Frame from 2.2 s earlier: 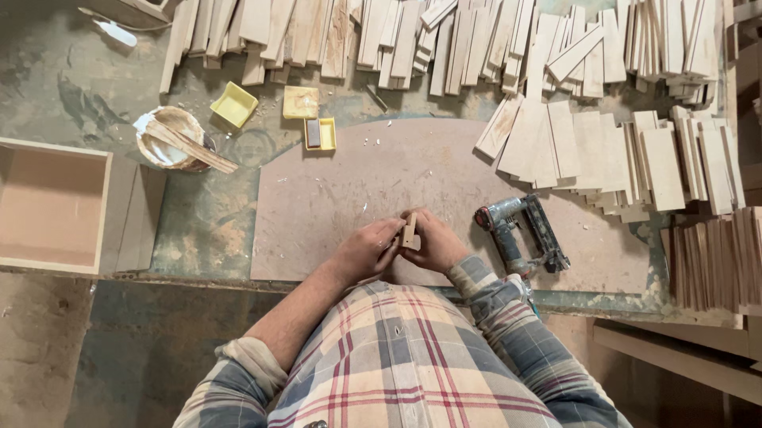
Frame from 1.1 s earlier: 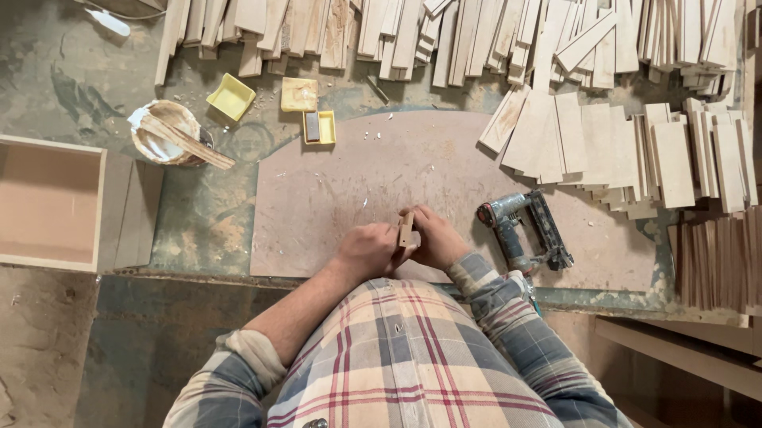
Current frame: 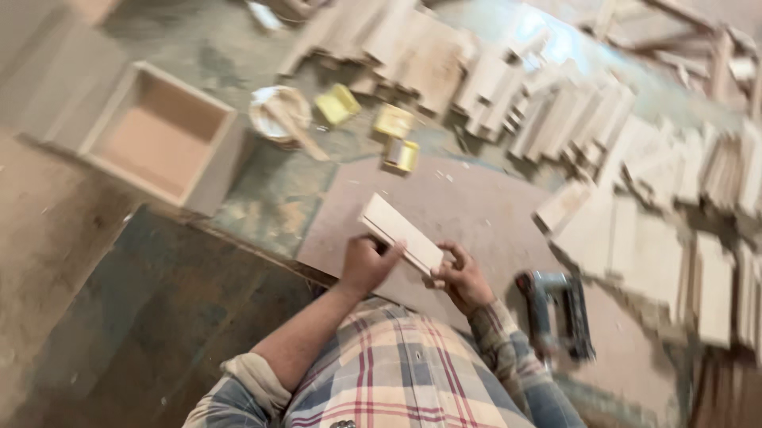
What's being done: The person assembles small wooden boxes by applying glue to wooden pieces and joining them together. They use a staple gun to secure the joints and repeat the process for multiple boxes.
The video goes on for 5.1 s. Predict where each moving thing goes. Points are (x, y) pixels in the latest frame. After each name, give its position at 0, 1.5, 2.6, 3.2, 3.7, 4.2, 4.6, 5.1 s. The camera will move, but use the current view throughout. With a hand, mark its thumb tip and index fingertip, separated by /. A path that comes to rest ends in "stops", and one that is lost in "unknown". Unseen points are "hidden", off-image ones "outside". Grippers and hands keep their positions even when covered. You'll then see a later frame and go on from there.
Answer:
grooved wooden slat: (401, 237) (314, 277) (408, 233) (411, 234) (412, 237) (411, 237) (389, 209) (392, 209)
grooved wooden slat: (404, 232) (318, 269) (414, 229) (417, 232) (418, 233) (417, 235) (392, 205) (395, 204)
wooden glue stick: (295, 128) (336, 183) (457, 251) (482, 237) (444, 269) (456, 256) (462, 265) (453, 251)
left hand: (401, 246)/(391, 257) (312, 287)/(311, 289) (396, 244)/(385, 243) (398, 247)/(386, 245) (394, 248)/(385, 245) (393, 245)/(385, 244) (376, 202)/(379, 212) (377, 205)/(380, 213)
right hand: (435, 273)/(435, 250) (366, 189)/(364, 193) (474, 277)/(469, 255) (486, 263)/(489, 241) (463, 285)/(456, 261) (469, 279)/(464, 254) (468, 284)/(458, 267) (459, 273)/(449, 260)

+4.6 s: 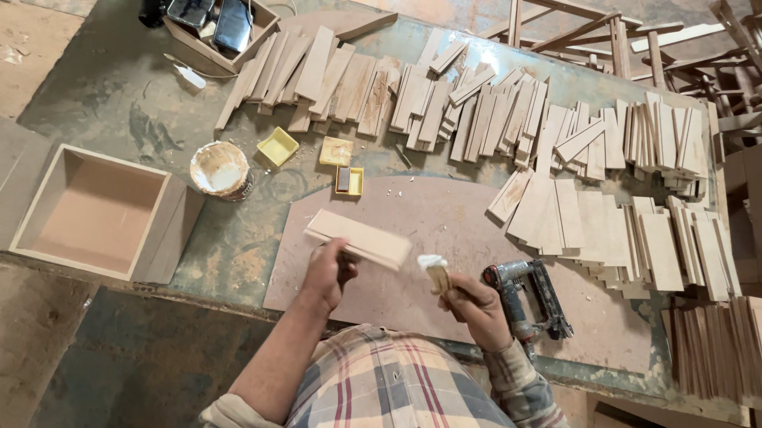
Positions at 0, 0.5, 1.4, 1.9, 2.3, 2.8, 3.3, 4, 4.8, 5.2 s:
grooved wooden slat: (358, 241) (361, 240) (365, 242) (363, 244) (326, 269) (247, 323) (293, 250) (401, 274) (403, 263) (397, 252)
grooved wooden slat: (360, 237) (363, 235) (367, 237) (364, 239) (328, 263) (247, 317) (295, 246) (403, 270) (404, 259) (399, 248)
wooden glue stick: (437, 275) (425, 264) (432, 246) (424, 263) (383, 237) (250, 205) (250, 188) stops
left hand: (344, 238)/(350, 246) (346, 240)/(351, 247) (350, 243)/(355, 250) (347, 244)/(352, 252) (309, 271)/(316, 279) (234, 333)/(250, 339) (276, 249)/(282, 259) (383, 272)/(390, 281) (390, 269)/(396, 271) (379, 251)/(384, 262)
right hand: (448, 291)/(435, 277) (437, 283)/(425, 274) (443, 268)/(435, 249) (438, 280)/(428, 267) (397, 251)/(388, 227) (276, 213)/(273, 200) (310, 298)/(314, 237) (466, 328)/(465, 260) (482, 341)/(470, 274) (459, 341)/(461, 267)

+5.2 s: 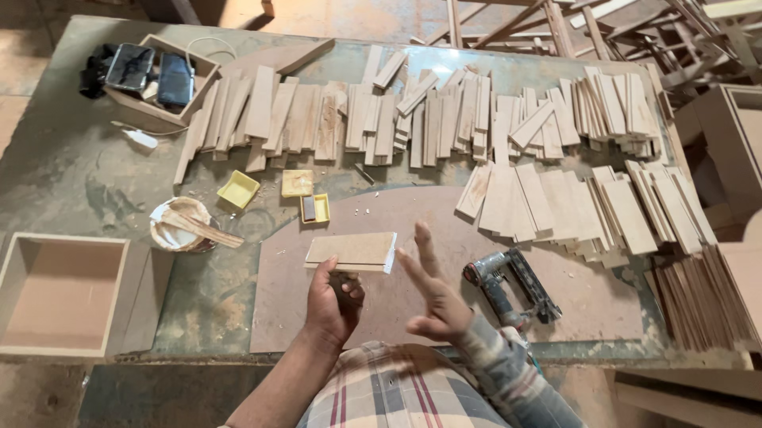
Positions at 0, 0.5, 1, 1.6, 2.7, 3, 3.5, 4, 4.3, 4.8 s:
grooved wooden slat: (350, 253) (357, 261) (364, 272) (367, 273) (365, 269) (366, 268) (367, 267) (329, 273) (302, 317) (283, 301)
grooved wooden slat: (351, 248) (360, 255) (377, 261) (379, 262) (376, 262) (376, 261) (378, 259) (355, 261) (349, 278) (423, 264)
left hand: (332, 256)/(340, 265) (337, 261)/(346, 268) (370, 279)/(363, 270) (372, 284)/(360, 279) (364, 282)/(357, 282) (368, 280)/(359, 281) (366, 280)/(356, 282) (353, 287)/(347, 283) (330, 309)/(328, 307) (291, 318)/(288, 315)
right hand: (411, 325)/(401, 253) (388, 324)/(391, 267) (407, 323)/(401, 253) (391, 291)/(383, 247) (389, 351)/(368, 295) (394, 319)/(385, 255) (387, 287)/(394, 230) (364, 307)/(362, 244) (359, 311)/(338, 265) (415, 285)/(423, 251)

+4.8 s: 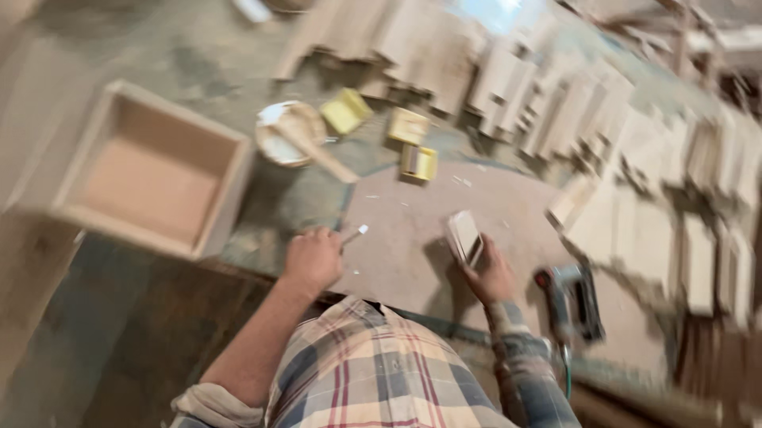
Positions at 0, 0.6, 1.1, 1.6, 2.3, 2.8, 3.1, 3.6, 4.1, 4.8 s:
grooved wooden slat: (348, 239) (338, 226) stops
grooved wooden slat: (464, 239) (443, 251) (422, 262) (455, 268) (431, 259) stops
thin brown MDF panel: hidden hidden (720, 370) (694, 342) (380, 229) (459, 277) (450, 285) (449, 285) stops
left hand: (336, 251)/(332, 246) (432, 276)/(446, 242) (431, 287)/(437, 251) (503, 299)/(504, 255) (374, 257)/(374, 252) (419, 260)/(423, 253) (395, 268)/(393, 255) (393, 265)/(393, 260) stops
right hand: (462, 263)/(484, 234) (566, 344)/(601, 346) (705, 405)/(743, 397) (721, 382)/outside (456, 253)/(474, 226) (480, 281)/(475, 265) (473, 283)/(469, 266) stops

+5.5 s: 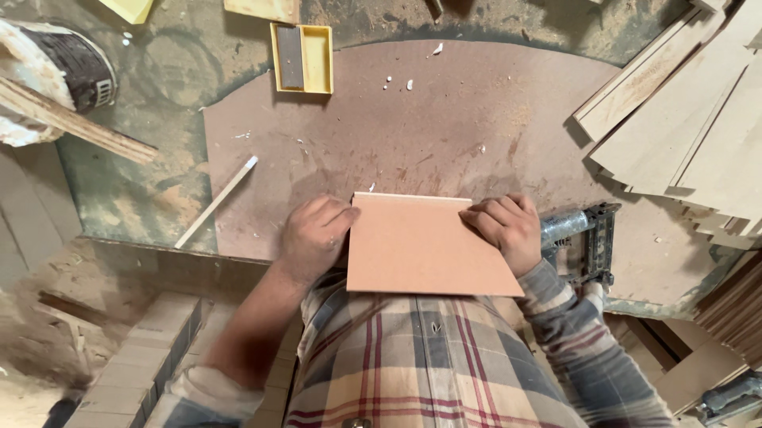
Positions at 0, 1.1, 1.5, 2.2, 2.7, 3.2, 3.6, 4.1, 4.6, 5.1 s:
grooved wooden slat: (215, 202) (294, 203) (308, 214) outside (446, 387) (444, 361) (455, 344) stops
grooved wooden slat: (412, 196) (409, 213) (411, 218) (412, 204) stops
thin brown MDF panel: (426, 246) (428, 208) (433, 218) (386, 296) (371, 268) (401, 277) (425, 284) (457, 293) (457, 293) hidden
pale wooden side slat: outside outside outside outside outside outside outside outside (705, 292) (552, 290)
pale wooden side slat: hidden hidden hidden hidden hidden hidden hidden hidden outside (239, 271)
left hand: (344, 219)/(354, 211) (296, 213)/(299, 202) (318, 225)/(320, 220) (356, 317)/(347, 301) (351, 281)/(365, 281) (353, 266)/(366, 260) (312, 245)/(308, 225) (319, 230)/(307, 201) outside (249, 260)/(247, 247)
right hand: (468, 229)/(467, 214) (415, 280)/(418, 248) (414, 289)/(410, 258) (437, 396)/(462, 392) (395, 360)/(393, 338) (389, 346)/(390, 319) (717, 194)/outside outside (699, 271)/(699, 258) (529, 264)/(544, 245)

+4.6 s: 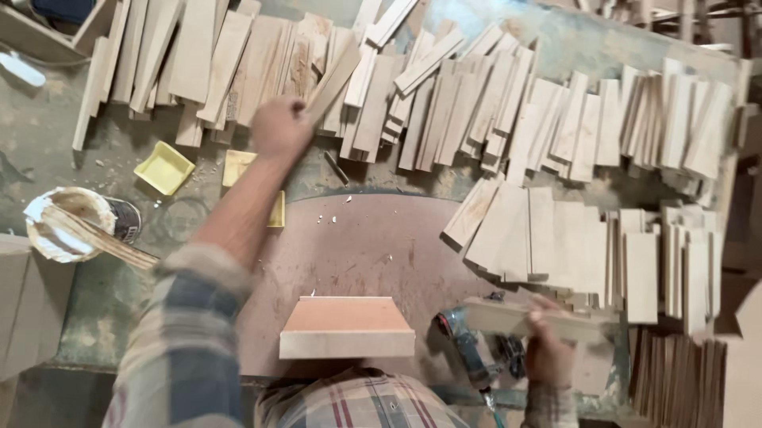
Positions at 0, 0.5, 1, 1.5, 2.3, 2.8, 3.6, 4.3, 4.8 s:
thin brown MDF panel: (346, 315) hidden hidden hidden hidden hidden (351, 301) hidden hidden
pale wooden side slat: (533, 321) (418, 343) (400, 327) (399, 341) (408, 325) (412, 323) (423, 332) (429, 326) (433, 318)
pale wooden side slat: (331, 83) (193, 335) (215, 329) (263, 303) (282, 303) (282, 298) (295, 311) stops
left hand: (310, 112)/(309, 116) (202, 325)/(202, 313) (248, 343)/(235, 310) (279, 319)/(280, 297) (281, 322)/(285, 292) (280, 308)/(293, 290) (290, 311)/(299, 285) (292, 318)/(295, 274) (295, 325)/(298, 288)
right hand: (533, 312)/(533, 306) (410, 319)/(415, 302) (390, 318)/(396, 306) (386, 334)/(392, 312) (391, 326)/(393, 310) (393, 323)/(394, 310) (396, 323)/(390, 304) (397, 321)/(394, 291) (408, 328)/(408, 318)

